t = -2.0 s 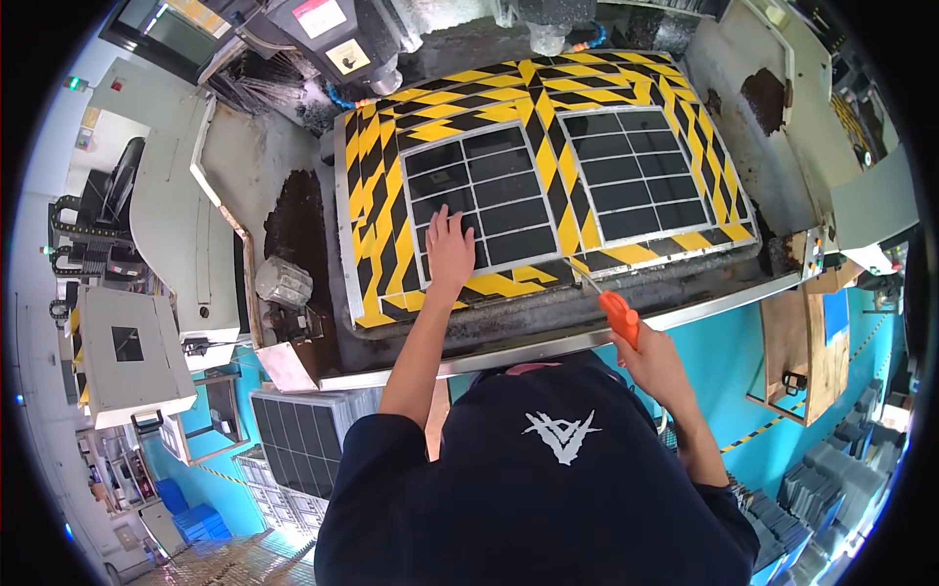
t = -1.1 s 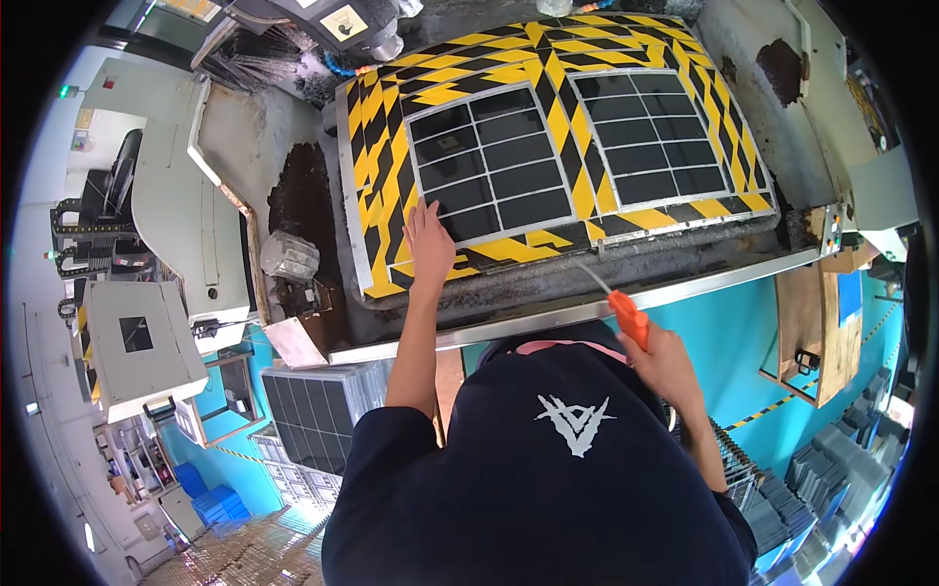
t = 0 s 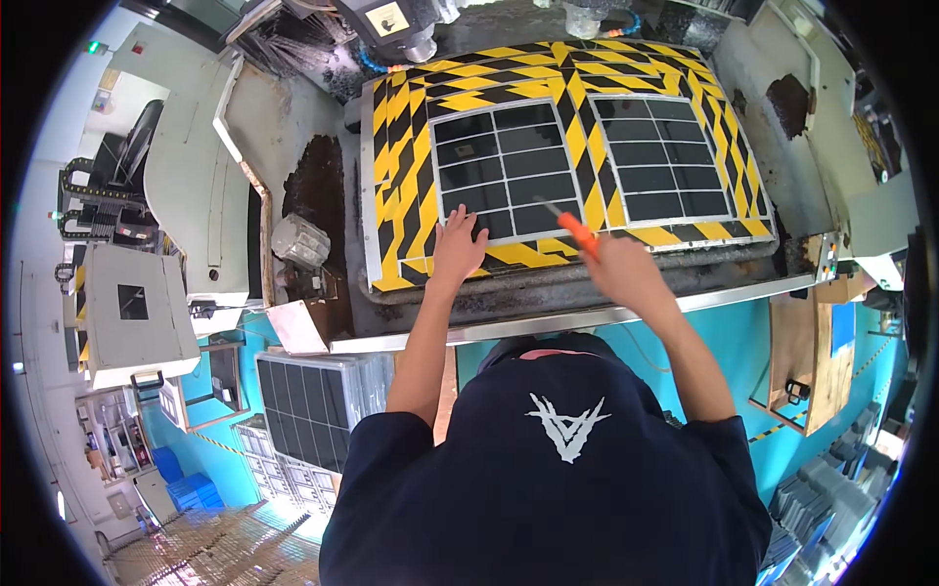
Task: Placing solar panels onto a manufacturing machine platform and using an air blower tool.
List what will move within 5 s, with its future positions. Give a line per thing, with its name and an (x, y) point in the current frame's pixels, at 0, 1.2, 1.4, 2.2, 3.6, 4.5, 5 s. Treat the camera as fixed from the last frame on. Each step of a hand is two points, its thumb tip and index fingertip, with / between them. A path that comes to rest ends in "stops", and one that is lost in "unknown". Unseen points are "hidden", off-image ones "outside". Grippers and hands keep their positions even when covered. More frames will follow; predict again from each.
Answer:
orange air blow gun: (580, 234) (547, 171) (548, 163) (531, 138) (596, 271) (550, 286) (520, 243)
left hand: (483, 232)/(473, 214) (487, 279)/(481, 263) (482, 274)/(477, 260) (553, 265)/(549, 262) (444, 247)/(442, 243) (414, 204)/(420, 196) (408, 221)/(424, 217)
right hand: (592, 254)/(607, 255) (540, 190)/(559, 200) (539, 184)/(558, 199) (532, 165)/(549, 169) (597, 290)/(615, 294) (556, 304)/(575, 302) (531, 265)/(549, 263)

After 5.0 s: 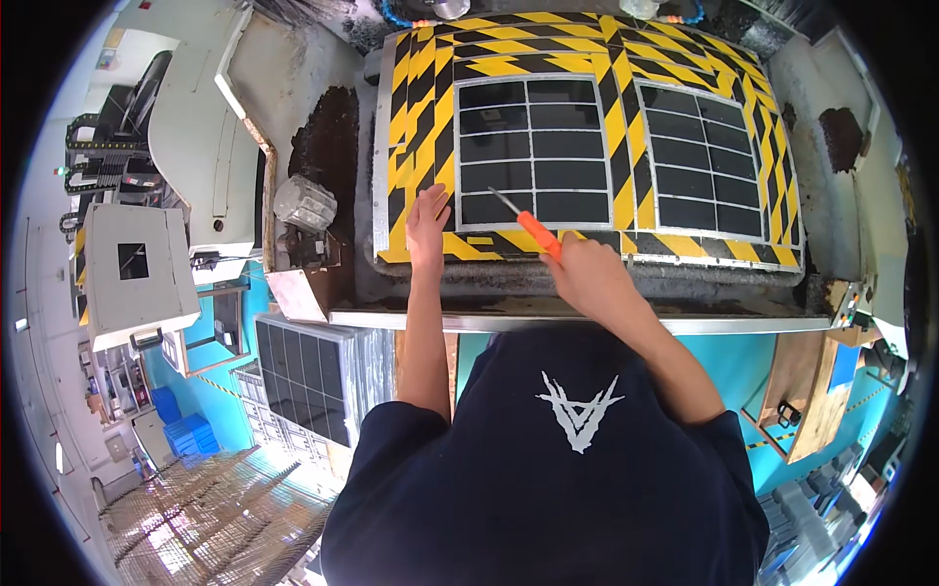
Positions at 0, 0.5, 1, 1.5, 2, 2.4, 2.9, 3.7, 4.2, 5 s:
orange air blow gun: (540, 234) (590, 251) (644, 261) (663, 283) (624, 286) (668, 297) (648, 276) (587, 212) (646, 184) (623, 122)
left hand: (421, 192)/(439, 187) (493, 177)/(484, 160) (535, 167)/(519, 141) (501, 168)/(491, 146) (492, 149)/(489, 144) (533, 172)/(519, 145) (534, 172)/(519, 146) (483, 161)/(472, 139) (527, 147)/(502, 122) (528, 146)/(504, 121)
right hand: (548, 260)/(568, 260) (592, 273)/(610, 275) (640, 279)/(653, 284) (657, 300)/(668, 306) (622, 307)/(629, 304) (664, 313)/(671, 318) (644, 297)/(659, 299) (593, 237)/(609, 239) (637, 206)/(653, 219) (612, 141)/(625, 160)

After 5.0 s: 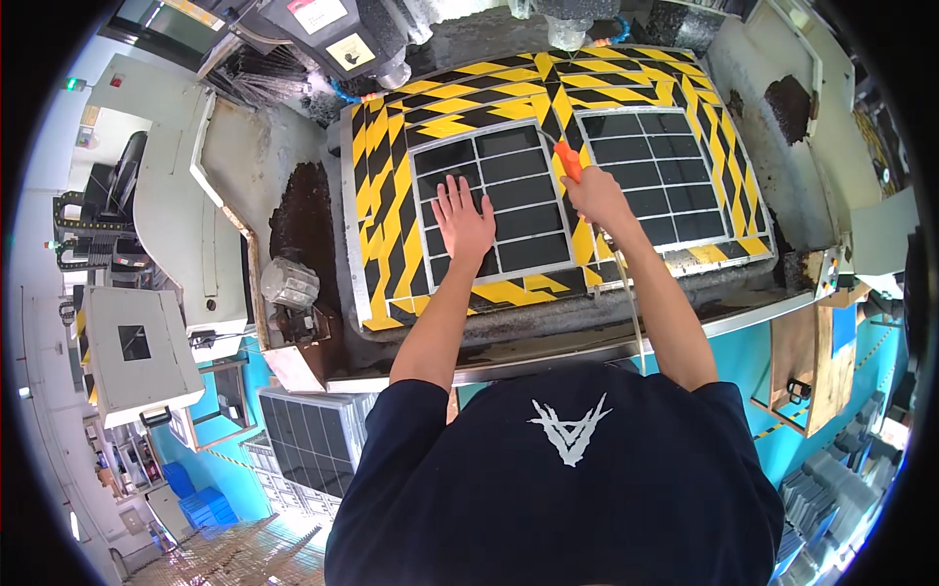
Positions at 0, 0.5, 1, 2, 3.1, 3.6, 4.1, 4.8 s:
orange air blow gun: (568, 160) (493, 172) (465, 176) (545, 206) (654, 302) (664, 338) (661, 332) (724, 311)
left hand: (485, 199)/(460, 179) (486, 199)/(460, 178) (488, 208)/(464, 182) (485, 199)/(460, 178) (512, 205)/(498, 182) stops
right hand: (560, 181)/(577, 195) (493, 192)/(515, 202) (471, 193)/(492, 201) (544, 229)/(565, 233) (647, 319)/(662, 334) (657, 358)/(673, 371) (661, 354)/(676, 366) (708, 329)/(717, 347)

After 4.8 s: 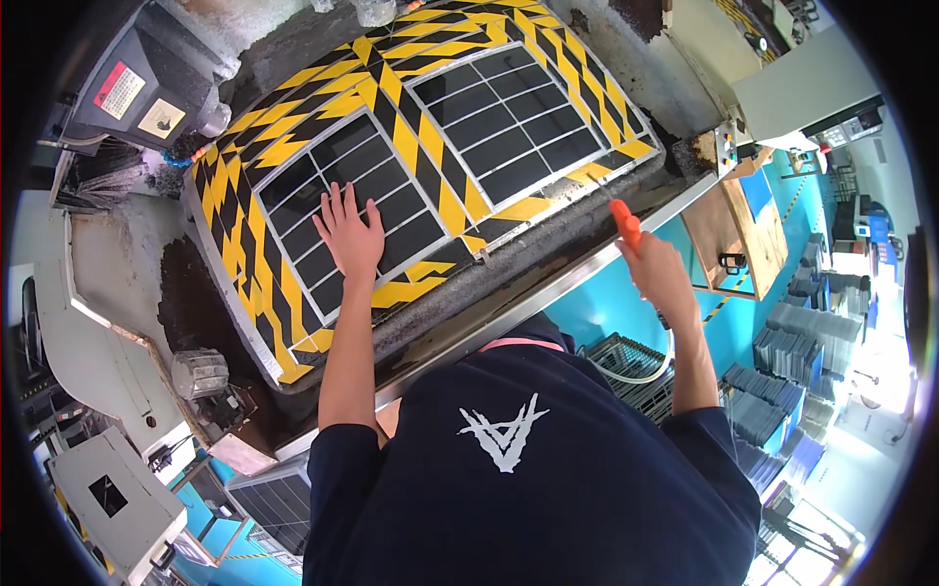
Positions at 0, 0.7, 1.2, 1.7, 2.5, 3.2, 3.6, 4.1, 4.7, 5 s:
orange air blow gun: (627, 224) (608, 230) (626, 210) (645, 197) (579, 230) (558, 210) (585, 167) (592, 138) (542, 123) (536, 124)
right hand: (615, 248)/(632, 261) (611, 253)/(629, 258) (624, 231)/(643, 242) (637, 216)/(656, 232) (580, 249)/(604, 255) (564, 235)/(581, 238) (583, 189)/(599, 199) (582, 157)/(598, 174) (538, 148)/(557, 159) (534, 145)/(555, 150)

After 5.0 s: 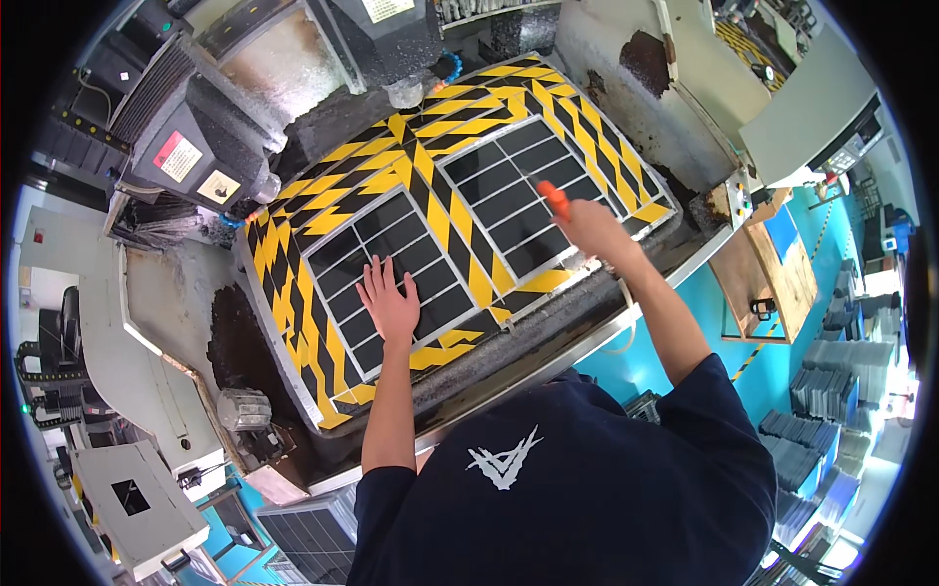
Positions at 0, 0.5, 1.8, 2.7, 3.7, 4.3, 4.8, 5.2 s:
orange air blow gun: (555, 199) (572, 177) (594, 227) (631, 309) (534, 341) (444, 270) (478, 236) (534, 293)
right hand: (553, 220)/(573, 223) (566, 195)/(579, 216) (595, 245)/(612, 251) (641, 319)/(651, 325) (534, 358)/(547, 351) (443, 291)/(463, 291) (477, 250)/(503, 256) (543, 310)/(547, 309)

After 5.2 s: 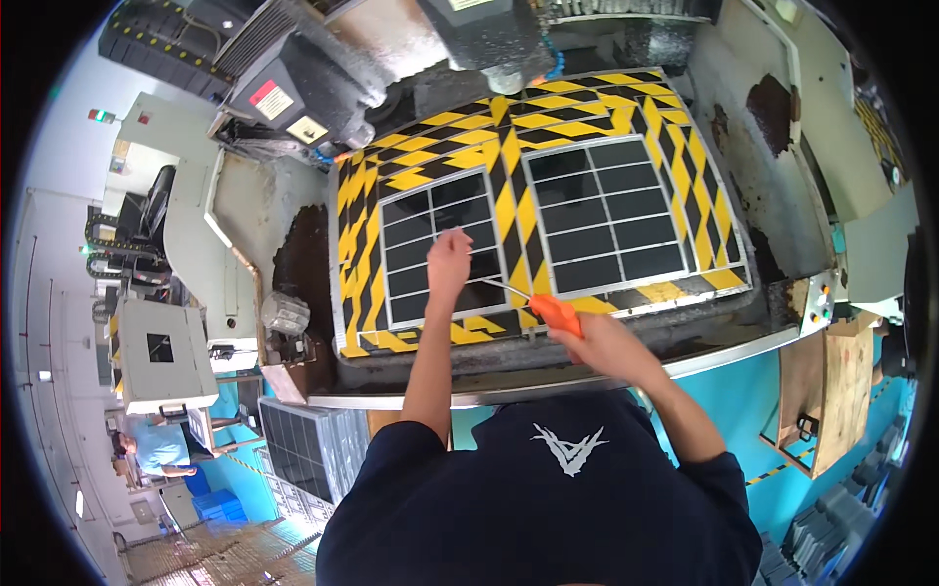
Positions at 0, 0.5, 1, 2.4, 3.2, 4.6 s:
orange air blow gun: (555, 314) (721, 296) (767, 350) (767, 350) hidden hidden
black gridded solar panel: (606, 215) (606, 215) (606, 215) (601, 221) (618, 200) outside
left hand: (458, 229)/(467, 244) (539, 264)/(535, 260) (522, 271)/(519, 267) (544, 250)/(556, 286) (577, 251)/(571, 250) outside
right hand: (556, 334)/(567, 333) (707, 308)/(712, 307) (779, 380)/(784, 360) (673, 318)/(670, 307) (682, 230)/(677, 213) outside

